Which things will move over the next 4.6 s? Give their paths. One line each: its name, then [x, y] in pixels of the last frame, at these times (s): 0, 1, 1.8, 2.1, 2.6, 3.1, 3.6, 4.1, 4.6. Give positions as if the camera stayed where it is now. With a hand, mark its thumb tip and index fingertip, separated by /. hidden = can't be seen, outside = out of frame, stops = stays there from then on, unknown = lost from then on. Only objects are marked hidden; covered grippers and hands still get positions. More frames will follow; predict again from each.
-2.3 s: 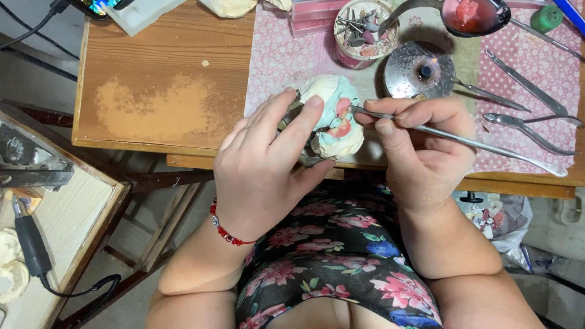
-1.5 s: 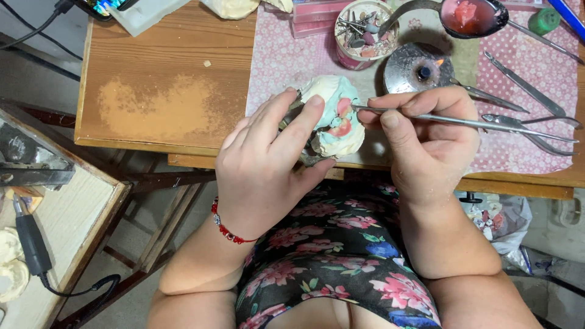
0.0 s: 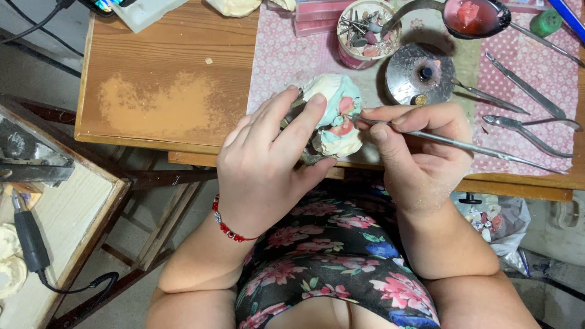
long double-ended metal wax spatula: [460, 144] [468, 136] [477, 108] [466, 102] [469, 100] [490, 105] [472, 98] outside outside
right hand: [379, 125]/[404, 128] [386, 122]/[410, 122] [403, 109]/[428, 104] [393, 101]/[418, 99] [397, 107]/[421, 100] [419, 110]/[444, 105] [391, 102]/[418, 98] [573, 16]/[583, 9] outside

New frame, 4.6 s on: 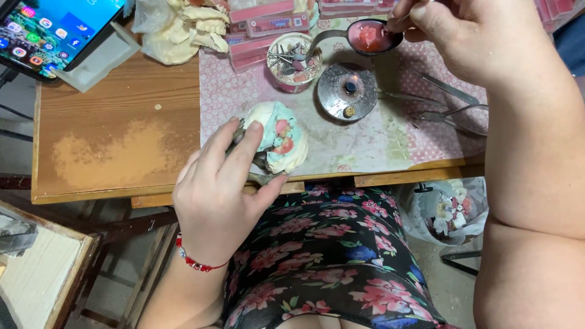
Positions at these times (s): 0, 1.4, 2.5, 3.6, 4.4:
long double-ended metal wax spatula: [402, 16] [369, 160] [366, 162] [356, 181] [358, 168]
right hand: [416, 6]/[400, 16] [313, 150]/[334, 148] [318, 155]/[338, 151] [304, 160]/[324, 163] [312, 159]/[331, 156]

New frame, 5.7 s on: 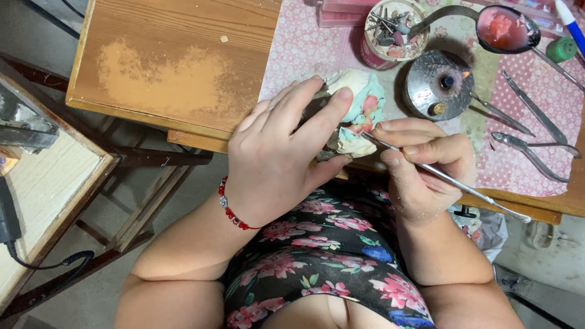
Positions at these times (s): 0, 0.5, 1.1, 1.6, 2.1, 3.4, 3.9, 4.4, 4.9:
long double-ended metal wax spatula: [444, 176] [439, 207] [431, 198] [464, 165] outside [446, 167] [456, 175] [508, 167] outside
right hand: [391, 152]/[414, 156] [378, 154]/[397, 167] [373, 153]/[396, 164] [421, 146]/[440, 149] [564, 4]/outside [377, 137]/[402, 144] [377, 141]/[400, 148] [433, 141]/[469, 144] outside/[556, 20]

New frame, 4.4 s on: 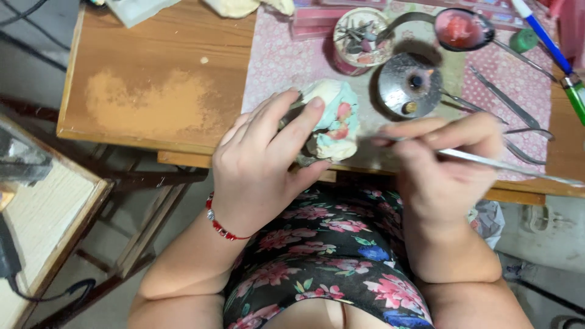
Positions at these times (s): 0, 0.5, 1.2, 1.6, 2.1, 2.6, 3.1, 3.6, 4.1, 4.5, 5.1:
plaster dental model on metal articulator: [329, 120] [329, 119] [331, 120] [332, 120] [321, 128] [318, 137] [328, 136] [332, 131] [378, 162] [348, 164] [352, 165]
long double-ended metal wax spatula: [473, 159] [533, 2] outside outside [511, 176] [510, 153] [544, 90] [526, 67] stops
plastic alcohol torch bottle with pink liquid: outside outside outside outside outside outside outside outside [463, 158] [404, 174] [412, 177]
left hand: [337, 156]/[318, 105] [338, 151]/[319, 106] [337, 154]/[320, 106] [337, 154]/[319, 106] [316, 158]/[306, 113] [309, 168]/[301, 118] [315, 164]/[322, 119] [328, 160]/[314, 113] [360, 206]/[382, 126] [335, 200]/[359, 123] [335, 200]/[361, 126]
right hand: [402, 141]/[435, 141] outside/[504, 20] [501, 15]/[549, 27] [533, 23]/[574, 39] [462, 140]/[497, 149] [485, 131]/[487, 117] [551, 95]/[557, 93] outside [449, 191]/[478, 149] [396, 217]/[416, 149] [398, 216]/[425, 149]

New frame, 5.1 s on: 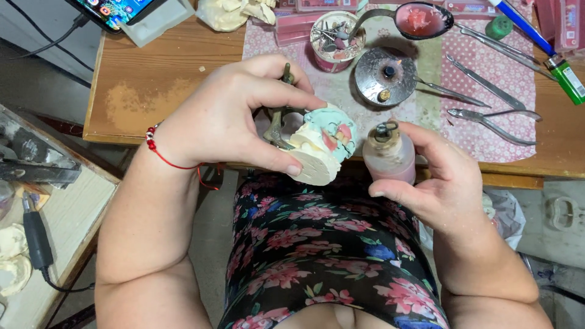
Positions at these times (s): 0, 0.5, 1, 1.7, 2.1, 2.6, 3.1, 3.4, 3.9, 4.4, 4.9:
plaster dental model on metal articulator: [316, 139] [317, 140] [321, 102] [318, 104] [325, 114] [324, 109] stops
long double-ended metal wax spatula: [505, 52] [505, 52] [505, 52] [505, 52] [505, 52] [505, 52] [505, 48] [486, 76] [433, 154] [397, 168] [394, 168]
plastic alcohol torch bottle with pink liquid: [389, 157] [404, 155] [374, 155] [418, 143] [520, 127] outside stops
left hand: [302, 170]/[322, 105] [299, 173]/[321, 106] [313, 143]/[299, 95] [307, 140]/[293, 106] [320, 144]/[300, 107] [325, 140]/[307, 104] [329, 140]/[307, 102] [331, 139]/[310, 102] [327, 136]/[307, 101] [324, 141]/[308, 102] [326, 139]/[311, 105]
right hand: [374, 192]/[396, 129] [388, 191]/[411, 133] [358, 191]/[381, 127] [397, 180]/[430, 117] unknown

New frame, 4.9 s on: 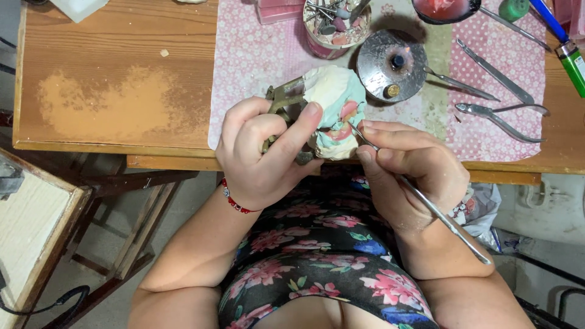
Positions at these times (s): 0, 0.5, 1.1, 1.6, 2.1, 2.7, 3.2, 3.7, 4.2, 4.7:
plaster dental model on metal articulator: [329, 112] [328, 114] [327, 112] [325, 110] [311, 141] [318, 143] [329, 128] [321, 123] stops
long double-ended metal wax spatula: [420, 195] [419, 197] outside [540, 48] [509, 49] [520, 66] [514, 64] [449, 166] [408, 185] [399, 186]
left hand: [332, 151]/[313, 109] [332, 150]/[312, 109] [331, 147]/[306, 104] [328, 140]/[305, 103] [316, 166]/[281, 113] [316, 189]/[284, 117] [333, 160]/[308, 118] [324, 157]/[302, 116] [322, 162]/[300, 119] [323, 163]/[300, 119]
right hand: [362, 153]/[387, 164] [365, 154]/[387, 171] [508, 20]/[558, 26] outside [529, 52]/[530, 58] [445, 107]/[442, 112] [530, 82]/[534, 62] [405, 153]/[428, 152] [375, 162]/[400, 167] [369, 164]/[391, 171]

